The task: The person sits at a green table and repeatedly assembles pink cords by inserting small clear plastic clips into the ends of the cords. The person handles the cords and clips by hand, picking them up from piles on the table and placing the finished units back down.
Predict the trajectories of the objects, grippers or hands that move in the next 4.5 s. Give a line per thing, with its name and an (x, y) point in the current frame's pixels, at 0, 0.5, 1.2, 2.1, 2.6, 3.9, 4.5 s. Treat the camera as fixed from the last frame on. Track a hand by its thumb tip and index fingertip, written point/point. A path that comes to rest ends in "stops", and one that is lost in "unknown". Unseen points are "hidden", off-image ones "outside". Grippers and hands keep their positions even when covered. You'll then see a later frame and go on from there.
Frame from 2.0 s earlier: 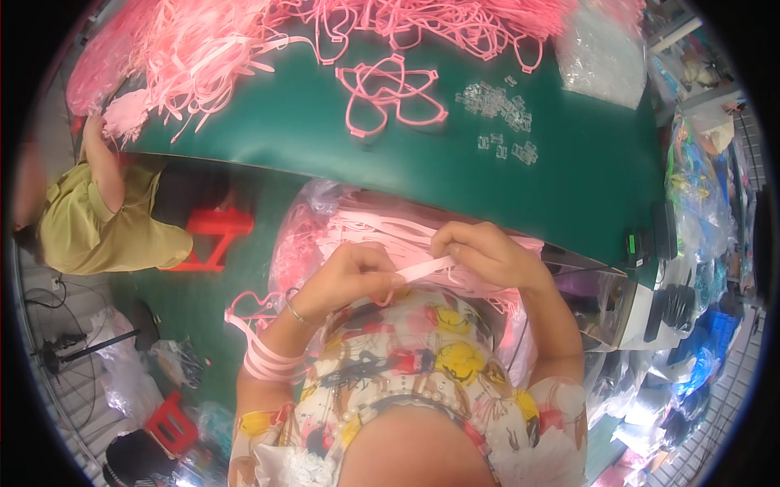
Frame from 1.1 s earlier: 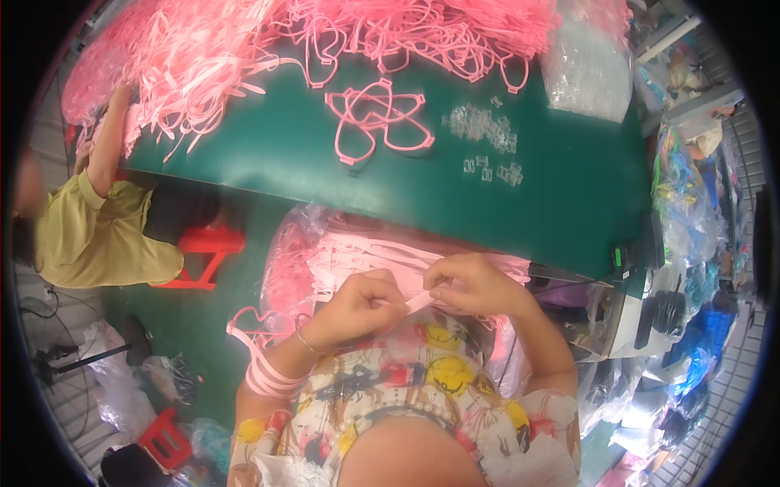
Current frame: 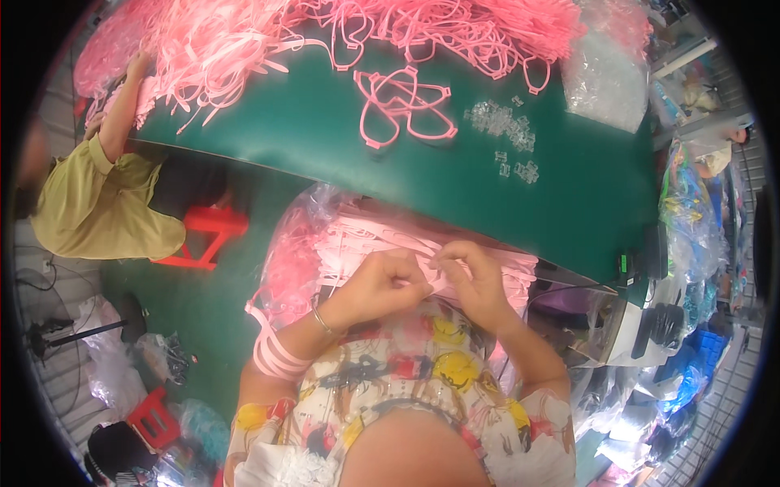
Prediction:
pink silicone strap: (430, 279) (426, 285) (422, 292) (424, 287) (420, 276) (427, 279) (440, 271)
pink goggle frame: hidden hidden hidden hidden hidden (436, 295) (419, 295)
left hand: (425, 292)/(422, 293) (416, 289)/(414, 290) (407, 295)/(412, 299) (415, 291)/(418, 287) (417, 285)/(423, 265) (420, 279)/(419, 272) (422, 270)/(425, 284)
right hand: (445, 265)/(441, 259) (433, 281)/(428, 270) (433, 289)/(425, 281) (433, 287)/(430, 277) (433, 280)/(432, 287) (435, 273)/(435, 288) (439, 275)/(438, 277)

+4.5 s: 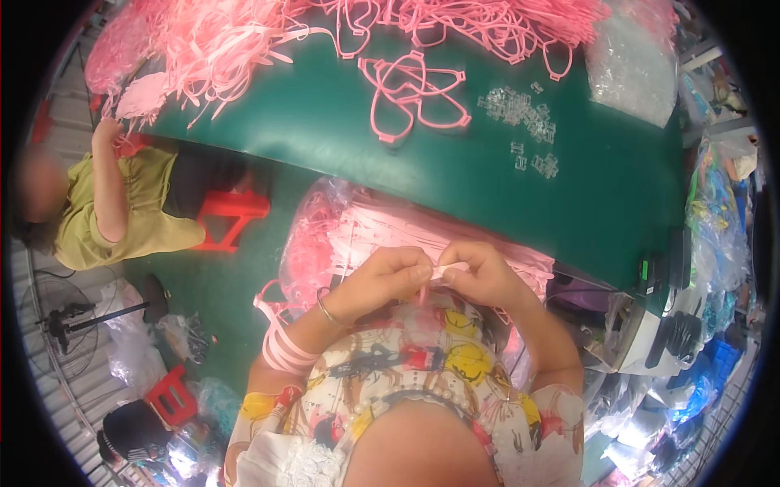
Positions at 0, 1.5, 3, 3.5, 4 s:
pink silicone strap: (446, 270) (368, 230) (435, 254) (437, 245) (454, 271)
pink goggle frame: (423, 293) (471, 236) (470, 274) (458, 266) (498, 281)
left hand: (427, 268)/(430, 283) (349, 208)/(363, 201) (441, 257)/(446, 255) (434, 248)/(433, 242) (425, 270)/(421, 282)
right hand: (445, 274)/(444, 276) (523, 274)/(519, 273) (452, 293)/(463, 234) (450, 270)/(456, 239) (485, 291)/(486, 258)

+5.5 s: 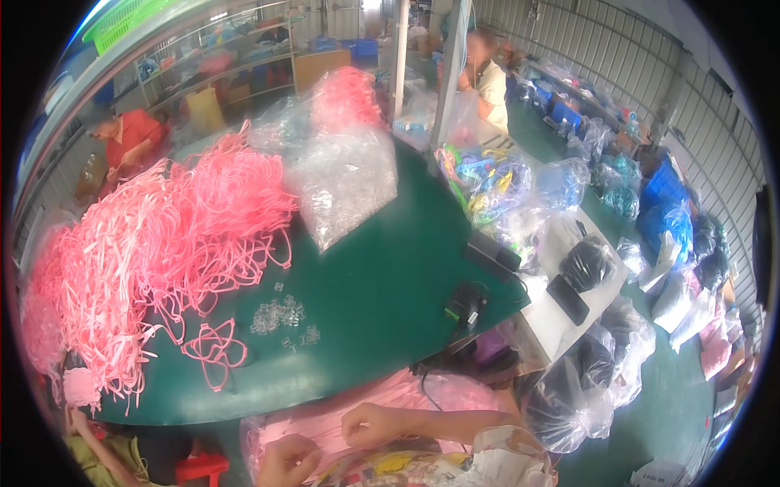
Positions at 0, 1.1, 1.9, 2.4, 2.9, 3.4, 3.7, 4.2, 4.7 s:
pink silicone strap: hidden (318, 451) (324, 443) (323, 439) (319, 439) (327, 433) (326, 439) stops
pink goggle frame: hidden hidden hidden hidden hidden (358, 424) (356, 428) (342, 434) (345, 433)
left hand: (319, 451)/(320, 451) (305, 462)/(301, 460) (296, 440)/(306, 437) (305, 444)/(305, 434) (305, 446)/(304, 436) (302, 354)/(297, 344) (303, 381)/(302, 372) (309, 434)/(314, 429) (316, 451)/(317, 440)
right hand: (350, 443)/(351, 443) (338, 454)/(338, 449) (348, 438)/(351, 438) (341, 434)/(348, 436) (339, 438)/(342, 435) (344, 437)/(347, 433) (341, 439)/(345, 436) (331, 445)/(335, 440) (339, 445)/(341, 441)

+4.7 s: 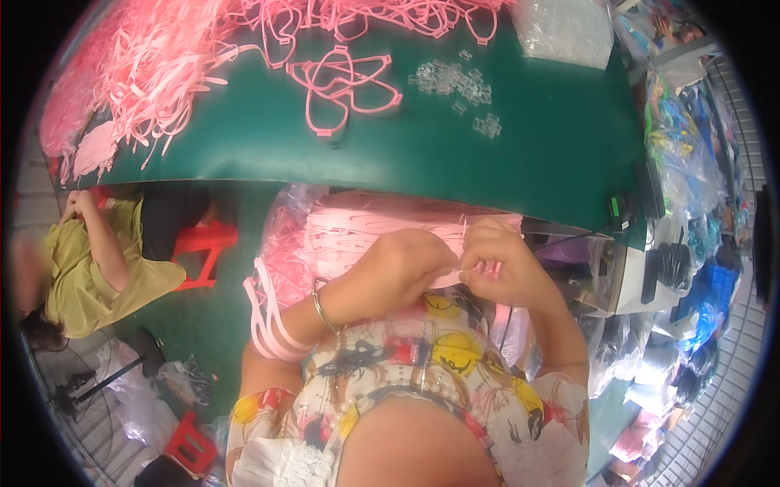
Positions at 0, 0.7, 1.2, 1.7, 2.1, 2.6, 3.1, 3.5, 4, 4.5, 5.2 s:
pink silicone strap: (456, 270) (438, 265) (439, 277) (434, 287) (435, 294) (427, 275) (429, 275) (411, 263) (416, 285) (389, 255) (250, 311)
pink goggle frame: (485, 267) hidden hidden (435, 223) (434, 217) (448, 232) (452, 263) (451, 254) hidden hidden (234, 300)
small clear plastic clip: (458, 264) (450, 263) (439, 273) (437, 283) (433, 286) (422, 276) hidden hidden hidden hidden hidden
left hand: (436, 274)/(452, 262) (439, 265)/(441, 256) (434, 279)/(440, 281) (428, 284)/(442, 300) (427, 292)/(441, 310) (418, 270)/(432, 275) (413, 276)/(423, 279) (408, 265)/(406, 267) (409, 287)/(412, 289) (382, 266)/(383, 261) (419, 241)/(431, 235)
right hand: (467, 278)/(472, 274) (458, 263)/(459, 267) (450, 278)/(450, 277) (443, 280)/(446, 277) (442, 279)/(443, 279) (431, 285)/(437, 271) (425, 292)/(423, 268) (425, 267)/(426, 256) (428, 290)/(423, 280) (399, 259)/(393, 240) (266, 335)/(274, 325)

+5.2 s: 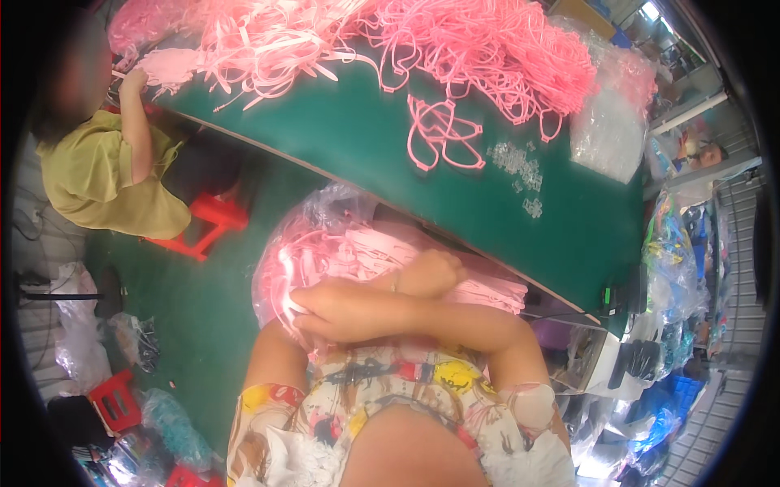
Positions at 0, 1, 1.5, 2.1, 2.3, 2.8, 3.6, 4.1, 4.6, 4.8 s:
pink goggle frame: (445, 133) (472, 120) (432, 259) (433, 308) (436, 309) (460, 328) (414, 317) (397, 311) (420, 306) (420, 305)
pink silicone strap: hidden hidden hidden hidden hidden (496, 330) (430, 304) (426, 302) (430, 296) (435, 287)
left hand: (448, 284)/(457, 283) (456, 279)/(471, 262) (423, 261)/(434, 254) (435, 292)/(439, 290) (439, 298)/(443, 297) (463, 321)/(470, 317) (414, 302)/(426, 303) (403, 295)/(411, 301) (419, 293)/(422, 289) (420, 291)/(423, 285)
right hand: (300, 320)/(308, 314) (487, 164)/(486, 157) (453, 307)/(451, 296) (482, 315)/(486, 307) (482, 313)/(486, 308) (506, 330)/(498, 322) (449, 310)/(445, 315) (443, 301)/(435, 307) (431, 306)/(436, 294) (443, 308)/(448, 299)

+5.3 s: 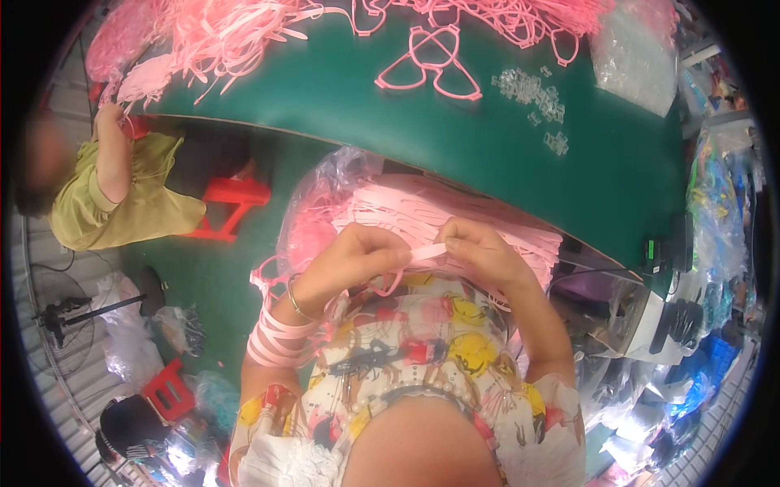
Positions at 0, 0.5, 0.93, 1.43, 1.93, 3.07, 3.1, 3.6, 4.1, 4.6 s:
pink silicone strap: (428, 252) (429, 264) (433, 267) (435, 270) (454, 279) (437, 271) (437, 271) (441, 280) (428, 267) (430, 244)
small clear plastic clip: hidden hidden hidden hidden hidden (441, 259) (440, 259) (438, 268) (434, 261) (435, 241)
left hand: (403, 262)/(410, 265) (398, 274)/(396, 280) (406, 276)/(400, 283) (415, 281)/(415, 286) (437, 285)/(437, 287) (426, 273)/(427, 275) (426, 274)/(427, 275) (428, 272)/(434, 264) (424, 270)/(430, 250) (430, 246)/(433, 236)
right hand: (446, 246)/(443, 253) (464, 250)/(450, 244) (464, 256)/(449, 248) (457, 264)/(451, 251) (529, 126)/(535, 118) (451, 263)/(447, 254) (450, 264)/(446, 256) (453, 272)/(447, 266) (443, 271)/(442, 272) (442, 248)/(444, 241)

